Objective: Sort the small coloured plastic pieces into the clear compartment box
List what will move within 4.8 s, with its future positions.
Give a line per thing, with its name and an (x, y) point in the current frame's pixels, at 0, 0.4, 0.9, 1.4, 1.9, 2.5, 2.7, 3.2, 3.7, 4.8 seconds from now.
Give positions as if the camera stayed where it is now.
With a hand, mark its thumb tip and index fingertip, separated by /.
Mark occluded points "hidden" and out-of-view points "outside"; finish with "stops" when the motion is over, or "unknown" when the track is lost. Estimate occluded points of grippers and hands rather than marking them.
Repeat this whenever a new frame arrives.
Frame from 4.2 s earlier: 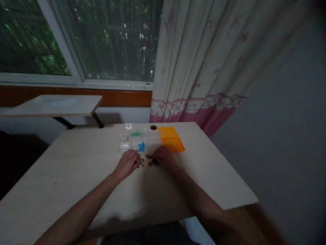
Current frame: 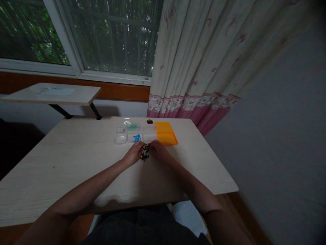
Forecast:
left hand: (142, 149)/(148, 146) (146, 162)/(147, 155) (141, 157)/(141, 153) (138, 157)/(136, 154) (138, 156)/(136, 155) (138, 158)/(137, 154) (137, 158)/(135, 153) (137, 157)/(135, 154) (137, 154)/(136, 154) (132, 141)/(132, 139)
right hand: (152, 147)/(148, 146) (152, 149)/(148, 147) (149, 150)/(146, 150) (149, 146)/(147, 145) (147, 150)/(147, 150) (147, 152)/(146, 151) (147, 151)/(147, 151) (147, 151)/(147, 151) (146, 152)/(145, 152) (151, 140)/(152, 140)

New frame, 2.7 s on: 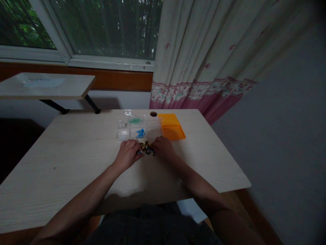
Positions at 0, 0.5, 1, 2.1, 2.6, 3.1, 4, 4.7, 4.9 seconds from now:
small dark brown plastic piece: hidden hidden hidden hidden hidden hidden hidden (157, 142) (159, 134)
left hand: (142, 155)/(140, 150) (142, 154)/(140, 151) (142, 151)/(141, 151) (135, 137)/(136, 135) (133, 136)/(134, 134) (144, 152)/(146, 148) (145, 152)/(146, 150) (132, 135)/(131, 136) (132, 135)/(130, 135)
right hand: (152, 147)/(152, 147) (152, 146)/(152, 147) (152, 149)/(150, 148) (156, 135)/(157, 135) (158, 135)/(157, 134) (153, 144)/(152, 144) (157, 149)/(155, 149) (158, 142)/(157, 143) (160, 133)/(159, 133)

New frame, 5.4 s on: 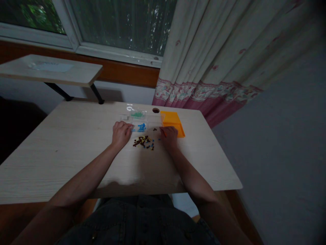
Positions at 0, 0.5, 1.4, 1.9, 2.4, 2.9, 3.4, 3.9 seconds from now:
left hand: (132, 127)/(133, 126) (141, 140)/(143, 136) (144, 147)/(144, 146) (143, 143)/(143, 143) (139, 135)/(138, 135) (132, 126)/(134, 124) (129, 127)/(133, 122) (145, 145)/(147, 142)
right hand: (161, 130)/(160, 128) (157, 134)/(155, 132) (154, 140)/(151, 139) (155, 144)/(151, 143) (155, 138)/(155, 138) (162, 127)/(161, 127) (161, 129)/(160, 128) (159, 132)/(157, 131)

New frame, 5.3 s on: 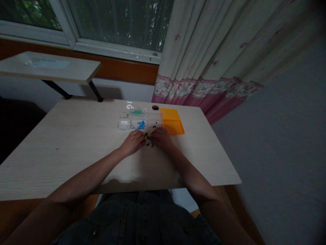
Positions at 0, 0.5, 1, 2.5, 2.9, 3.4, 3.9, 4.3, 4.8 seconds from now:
left hand: (146, 142)/(146, 142) (133, 125)/(133, 125) (132, 124)/(134, 123) (146, 145)/(148, 143) (147, 143)/(147, 143) (140, 133)/(141, 133) (135, 125)/(135, 125) (131, 122)/(133, 120) (141, 135)/(144, 132)
right hand: (151, 139)/(150, 137) (154, 131)/(153, 131) (161, 125)/(159, 125) (157, 130)/(155, 128) (157, 131)/(155, 128) (149, 139)/(148, 137) (157, 128)/(156, 127) (162, 126)/(159, 121) (162, 127)/(160, 123)

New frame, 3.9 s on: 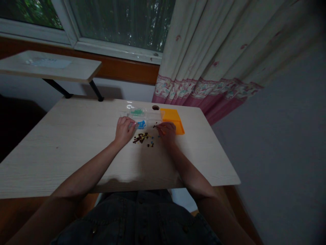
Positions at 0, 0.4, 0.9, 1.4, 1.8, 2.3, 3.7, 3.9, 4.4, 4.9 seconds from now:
left hand: (136, 125)/(135, 124) (131, 122)/(133, 119) (141, 135)/(145, 132) (147, 144)/(151, 143) (147, 144)/(148, 141) (148, 144)/(148, 143) (138, 136)/(143, 136) (138, 137)/(143, 137) (139, 138)/(143, 137) (142, 147)/(143, 143)
right hand: (157, 128)/(156, 127) (162, 126)/(160, 121) (162, 127)/(160, 123) (160, 128)/(158, 125) (155, 144)/(152, 144) (155, 143)/(154, 144) (153, 137)/(153, 137) (154, 139)/(153, 136) (149, 139)/(148, 138) (150, 138)/(149, 137)

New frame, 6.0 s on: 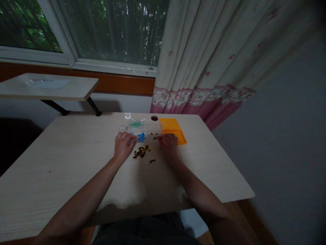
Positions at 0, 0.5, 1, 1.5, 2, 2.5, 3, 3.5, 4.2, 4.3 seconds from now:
left hand: (137, 139)/(135, 139) (134, 137)/(134, 136) (132, 139)/(136, 135) (138, 147)/(141, 143) (139, 148)/(142, 144) (143, 160)/(145, 157) (142, 151)/(142, 151) (136, 142)/(135, 143) (131, 137)/(133, 134) (131, 136)/(133, 132)
right hand: (158, 138)/(158, 138) (162, 138)/(159, 134) (162, 140)/(158, 135) (167, 140)/(162, 137) (153, 153)/(152, 154) (155, 150)/(152, 149) (147, 157)/(144, 155) (153, 156)/(152, 155) (158, 139)/(158, 138) (161, 136)/(160, 134)

